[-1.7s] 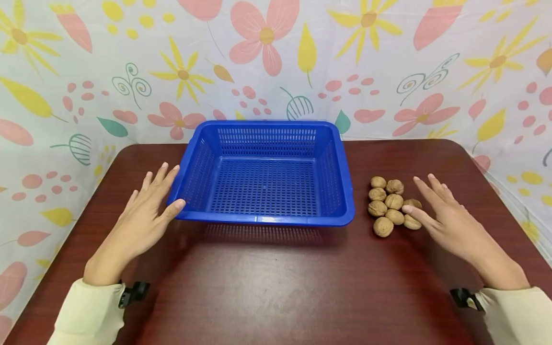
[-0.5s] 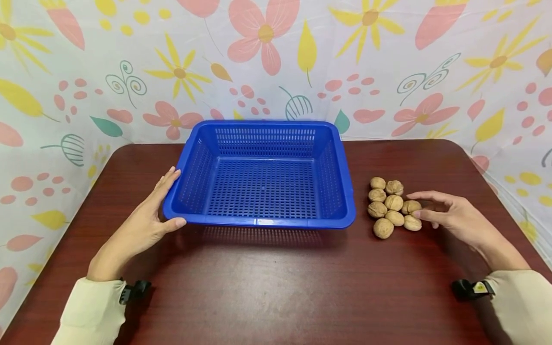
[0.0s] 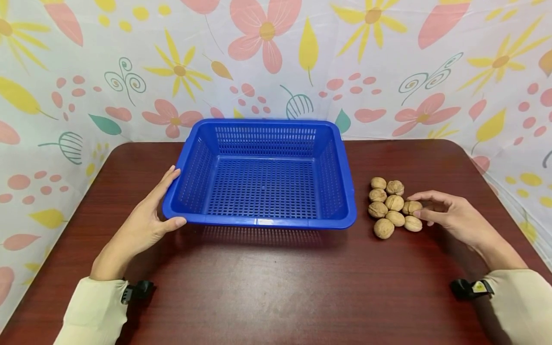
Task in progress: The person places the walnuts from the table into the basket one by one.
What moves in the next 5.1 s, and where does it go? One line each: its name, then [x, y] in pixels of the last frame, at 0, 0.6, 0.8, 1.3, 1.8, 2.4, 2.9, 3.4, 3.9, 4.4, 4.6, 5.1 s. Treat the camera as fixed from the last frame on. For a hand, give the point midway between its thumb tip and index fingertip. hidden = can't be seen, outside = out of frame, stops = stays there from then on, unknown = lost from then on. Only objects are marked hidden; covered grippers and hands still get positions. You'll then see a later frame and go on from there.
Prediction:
tan walnut with dark seam: [412, 208] [414, 193] [405, 182] [338, 152] [257, 151] [216, 182] [218, 198] stops
right hand: [420, 206] [421, 191] [414, 180] [346, 152] [264, 152] [223, 182] [225, 198] [222, 199] [277, 156] [389, 156] [405, 169] [409, 183]

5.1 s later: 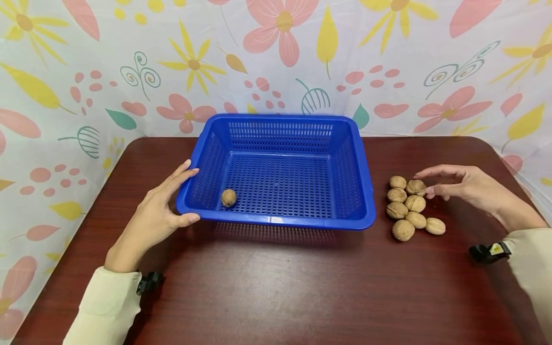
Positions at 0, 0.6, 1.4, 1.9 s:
dark wrinkled walnut: [416, 188] [415, 186] [413, 158] [351, 135]
right hand: [432, 183] [425, 186] [424, 157] [360, 131]

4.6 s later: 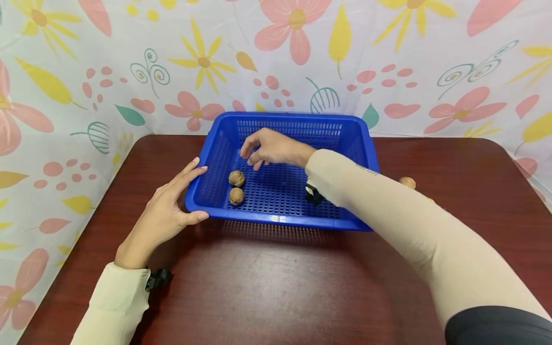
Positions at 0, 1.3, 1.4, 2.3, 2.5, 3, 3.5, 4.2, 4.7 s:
small pale walnut: hidden [446, 229] [446, 229] [447, 229] [449, 227] [450, 203] [409, 148] [294, 126] [250, 145]
right hand: [253, 159] [461, 206] [463, 214] [452, 227] [455, 226] [457, 201] [414, 145] [298, 124] [256, 142]

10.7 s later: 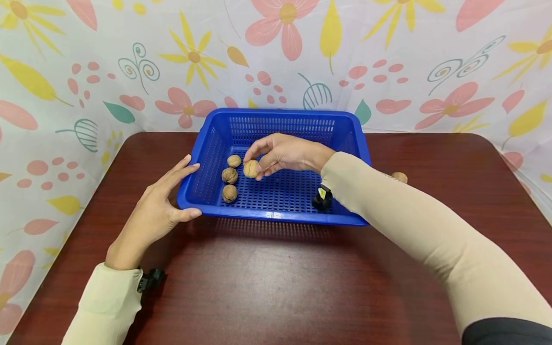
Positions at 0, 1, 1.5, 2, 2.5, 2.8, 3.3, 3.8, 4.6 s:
round ridged tan walnut: [252, 169] [254, 191] stops
smooth oval tan walnut: [417, 216] [417, 216] [417, 216] [417, 216] [417, 216] [417, 216] [417, 216] [428, 204] [317, 127]
right hand: [259, 165] [260, 189] [273, 165] [368, 143] [444, 202] [437, 213] [429, 217] [438, 203] [323, 128]

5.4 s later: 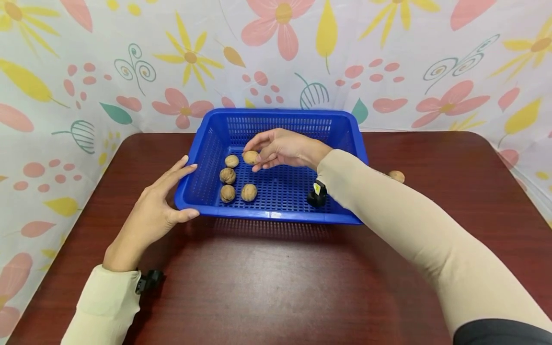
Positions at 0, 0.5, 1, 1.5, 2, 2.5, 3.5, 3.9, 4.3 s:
smooth oval tan walnut: [251, 157] [252, 173] stops
large tan walnut: [402, 225] [402, 225] [402, 225] [402, 225] [402, 225] [402, 225] [410, 232] [407, 206] [356, 143]
right hand: [259, 155] [260, 171] [259, 173] [268, 152] [371, 150] [422, 217] [419, 230] [418, 203] [366, 141]

